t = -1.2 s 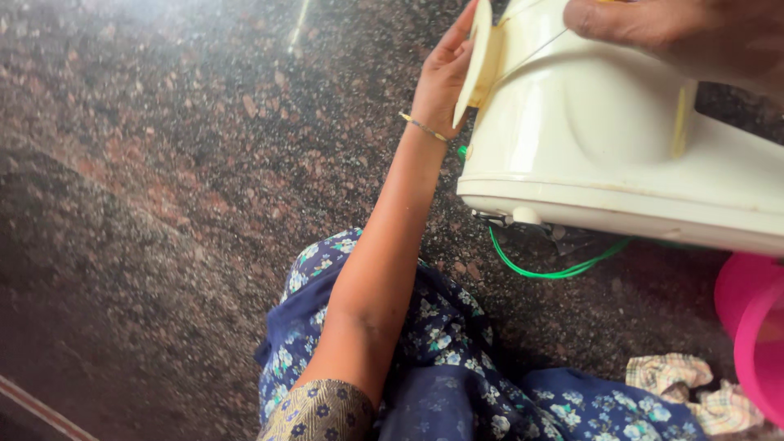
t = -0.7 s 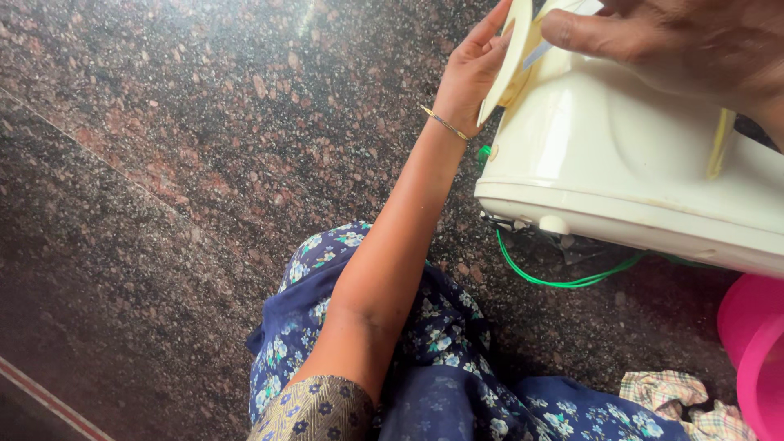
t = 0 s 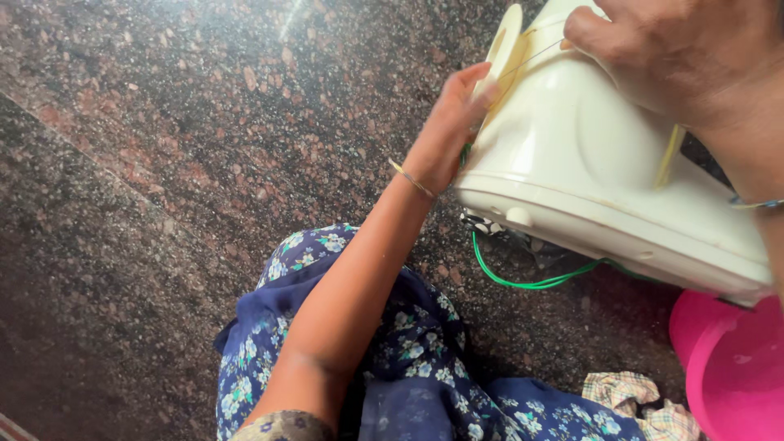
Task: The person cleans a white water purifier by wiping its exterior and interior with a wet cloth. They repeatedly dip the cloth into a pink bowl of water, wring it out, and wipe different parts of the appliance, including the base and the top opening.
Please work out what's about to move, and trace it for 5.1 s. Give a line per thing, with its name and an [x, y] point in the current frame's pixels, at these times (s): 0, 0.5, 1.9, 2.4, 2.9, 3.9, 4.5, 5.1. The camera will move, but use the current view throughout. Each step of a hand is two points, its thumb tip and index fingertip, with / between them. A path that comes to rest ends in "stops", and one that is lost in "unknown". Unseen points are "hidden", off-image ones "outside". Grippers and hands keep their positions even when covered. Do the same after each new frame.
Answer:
white appliance body: [594, 159] [585, 180] [597, 182] [607, 175] [594, 167] [587, 172] [591, 175] [593, 160]
yellow-handled knife: [566, 40] [614, 30] [607, 72] [625, 65] [634, 54] [620, 49] [659, 51] [643, 120]
left hand: [486, 89]/[481, 63] [502, 80]/[519, 53] [526, 84]/[542, 61] [507, 108]/[533, 53] [526, 106]/[528, 65] [519, 115]/[524, 85] [529, 112]/[524, 102] [529, 116]/[521, 91]
right hand: [598, 38]/[611, 36] [605, 64]/[572, 32] [603, 79]/[581, 52] [592, 79]/[611, 84] [625, 59]/[619, 51] [622, 48]/[620, 49] [664, 62]/[652, 50] [658, 107]/[650, 90]

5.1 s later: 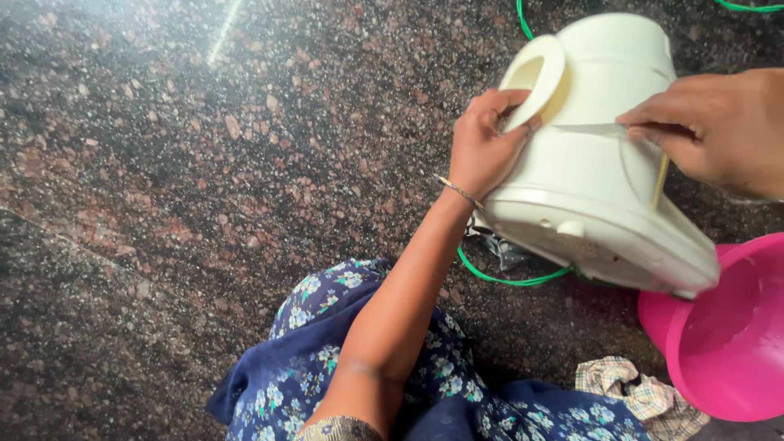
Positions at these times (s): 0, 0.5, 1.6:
white appliance body: [594, 165] [598, 100] [603, 151]
yellow-handled knife: [643, 129] [694, 151] [598, 80]
left hand: [533, 121]/[525, 95] [508, 116]/[505, 70] [535, 111]/[531, 63]
right hand: [657, 117]/[651, 101] [704, 164]/[701, 135] [578, 107]/[574, 105]

